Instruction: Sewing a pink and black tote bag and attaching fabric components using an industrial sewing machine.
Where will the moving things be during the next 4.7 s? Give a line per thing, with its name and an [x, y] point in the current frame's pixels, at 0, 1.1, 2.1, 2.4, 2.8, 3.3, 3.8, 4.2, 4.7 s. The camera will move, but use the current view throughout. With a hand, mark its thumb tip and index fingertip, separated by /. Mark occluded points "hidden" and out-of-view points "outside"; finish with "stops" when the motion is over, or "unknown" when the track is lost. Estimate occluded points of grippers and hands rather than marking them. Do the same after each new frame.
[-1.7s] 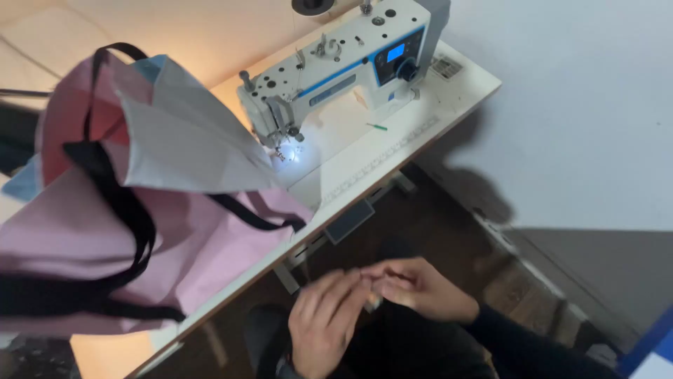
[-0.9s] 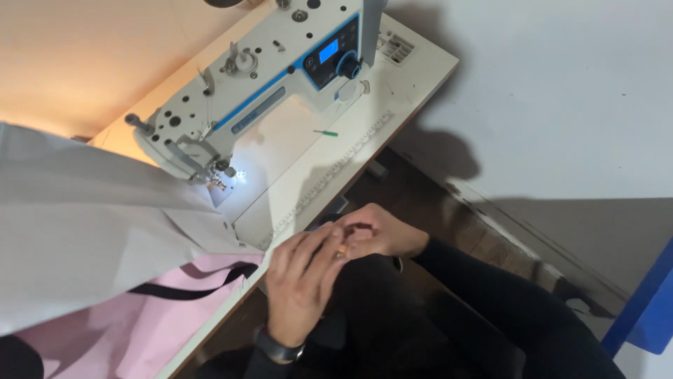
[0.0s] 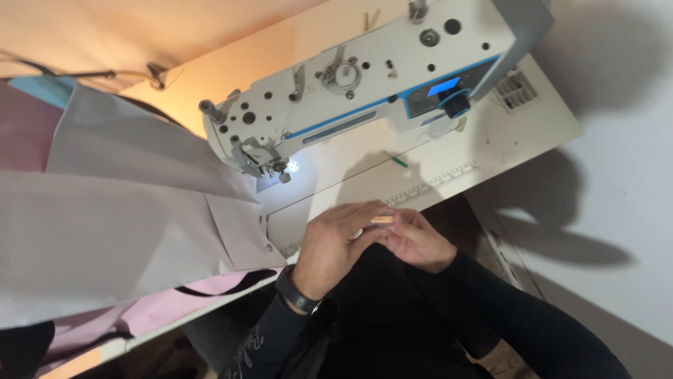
small clear plastic pin case: [381, 222] [446, 178] [537, 175] [537, 174] [536, 174] [534, 177] [520, 179] [514, 183] [505, 183]
thin silver sewing pin: hidden hidden hidden hidden hidden [412, 144] [436, 159] [450, 172] [502, 184]
left hand: [382, 232]/[384, 207] [453, 190]/[445, 161] [455, 146]/[460, 118] [456, 146]/[461, 126] [456, 138]/[446, 135] [417, 155]/[413, 156] [441, 188]/[427, 169] [461, 198]/[447, 170] [502, 200]/[508, 184]
right hand: [398, 214]/[375, 216] [459, 174]/[430, 181] [552, 165]/[517, 163] [551, 164]/[517, 161] [550, 165]/[516, 162] [544, 169]/[511, 165] [531, 170]/[499, 168] [526, 174]/[493, 172] [517, 174]/[484, 176]

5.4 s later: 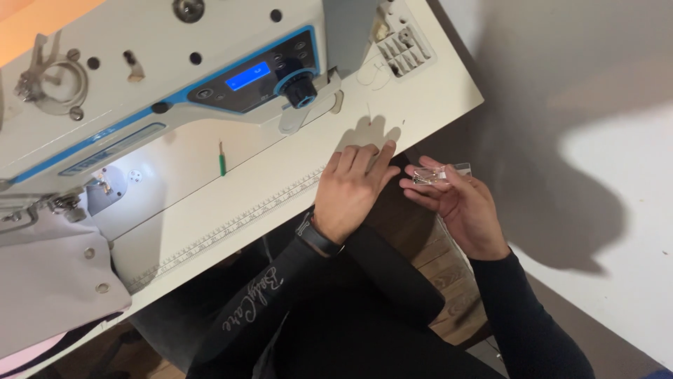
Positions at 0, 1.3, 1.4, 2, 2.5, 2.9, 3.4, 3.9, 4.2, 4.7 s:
small clear plastic pin case: [440, 175] [432, 171] [435, 170] [432, 167] [428, 171] [427, 172] [423, 173] [359, 160] [340, 148] [335, 151]
red-headed sewing pin: [369, 113] [368, 117] [369, 123] [363, 140] [386, 181] [410, 173] hidden hidden hidden hidden
left hand: [396, 176]/[388, 144] [384, 153]/[371, 119] [388, 158]/[371, 121] [386, 166]/[359, 138] [375, 189]/[380, 174] [400, 187]/[404, 171] [403, 189]/[401, 164] [356, 178]/[347, 152] [336, 169]/[323, 147] [335, 170]/[315, 152]
right hand: [451, 164]/[420, 160] [442, 160]/[411, 157] [447, 158]/[414, 154] [446, 156]/[413, 155] [440, 159]/[409, 156] [436, 163]/[402, 160] [434, 163]/[400, 160] [387, 140]/[359, 145] [384, 125]/[371, 135] [388, 63]/[384, 54]

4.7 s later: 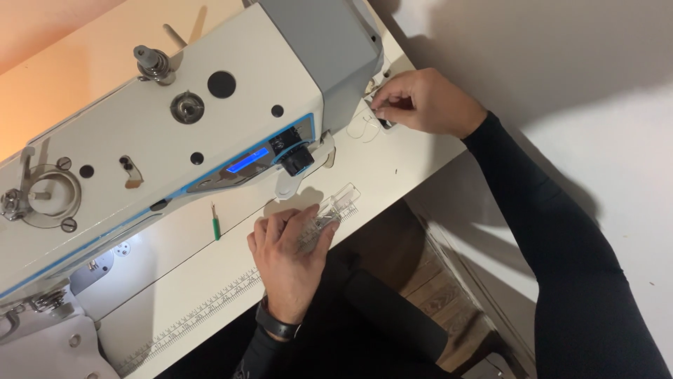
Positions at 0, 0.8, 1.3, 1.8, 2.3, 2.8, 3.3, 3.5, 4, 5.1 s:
small clear plastic pin case: [333, 207] [334, 210] [332, 210] [331, 211] [331, 211] [331, 213] [331, 214] [329, 215] [314, 225] [325, 218]
left hand: [335, 227]/[313, 210] [335, 229]/[313, 212] [337, 230]/[314, 212] [334, 229]/[313, 214] [334, 232]/[312, 215] [333, 233]/[311, 217] [333, 235]/[311, 217] [332, 234]/[310, 217] [326, 234]/[305, 213] [324, 239]/[305, 222]
right hand: [380, 114]/[375, 104] [390, 106]/[382, 102] [387, 114]/[381, 111] [389, 113]/[374, 111] [394, 109]/[391, 105] [385, 117]/[383, 113] [385, 114]/[381, 113] [385, 108]/[381, 105] [333, 227]/[329, 222] [359, 121]/[361, 116]

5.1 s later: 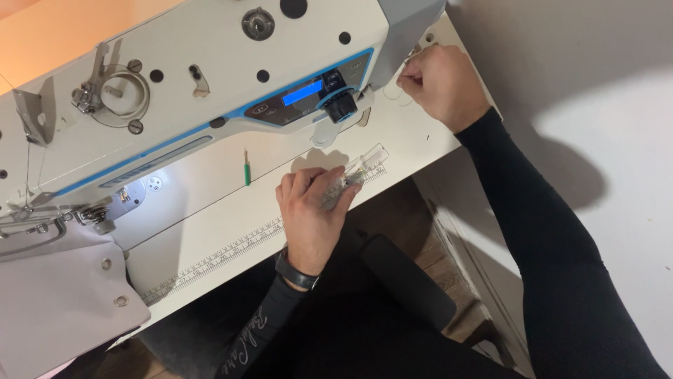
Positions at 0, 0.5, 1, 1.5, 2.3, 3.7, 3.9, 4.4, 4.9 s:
small black thread bobbin: hidden hidden hidden hidden hidden [432, 101] [426, 129] hidden hidden
left hand: [358, 190]/[341, 171] [358, 192]/[340, 172] [358, 191]/[341, 171] [356, 189]/[340, 168] [359, 190]/[344, 173] [364, 196]/[336, 169] [415, 167]/[401, 139] [456, 208]/[467, 196] [426, 81]/[428, 78]
right hand: [400, 81]/[402, 77] [424, 63]/[425, 65] [403, 101]/[405, 98] [454, 92]/[462, 89] [449, 85]/[451, 83] [448, 93]/[441, 97] [442, 118]/[433, 122] [519, 105]/[511, 112] [507, 49]/[501, 52]

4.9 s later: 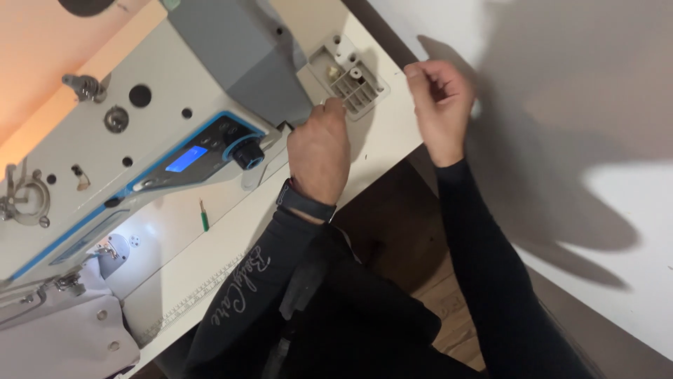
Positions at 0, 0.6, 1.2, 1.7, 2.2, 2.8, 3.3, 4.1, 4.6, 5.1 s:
small clear plastic pin case: hidden hidden hidden [292, 216] [303, 206] [307, 207] [303, 205] [292, 215] [304, 206] [305, 208]
left hand: [335, 120]/[336, 117] [340, 92]/[340, 97] [315, 183]/[315, 181] [294, 236]/[263, 218] [296, 231]/[269, 218] [299, 233]/[276, 218] [292, 230]/[270, 216] [288, 229]/[269, 216] [292, 230]/[271, 218] [293, 231]/[271, 218]
right hand: [412, 74]/[409, 76] [410, 75]/[407, 78] [381, 106]/[379, 105] [300, 214]/[289, 207] [368, 109]/[364, 103] [351, 111]/[352, 103] [333, 160]/[335, 158] [306, 212]/[296, 202] [366, 107]/[366, 99] [362, 109]/[365, 105]

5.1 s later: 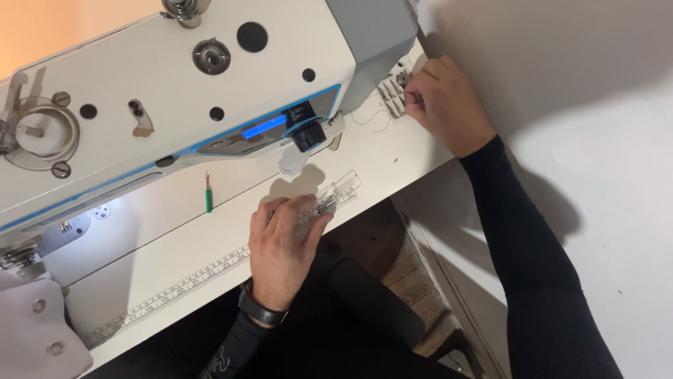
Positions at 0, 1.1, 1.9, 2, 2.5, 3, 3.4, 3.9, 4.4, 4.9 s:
small clear plastic pin case: [336, 194] [337, 195] [318, 203] [318, 201] [336, 196] [337, 196] [316, 204] [331, 194] stops
right hand: [408, 99]/[413, 96] [407, 101]/[418, 100] [340, 208]/[340, 197] [343, 204]/[339, 193] [407, 95]/[414, 90] [406, 90]/[412, 89] [324, 202]/[323, 192] [422, 91]/[428, 89] [407, 95]/[412, 92] [387, 139]/[389, 132]

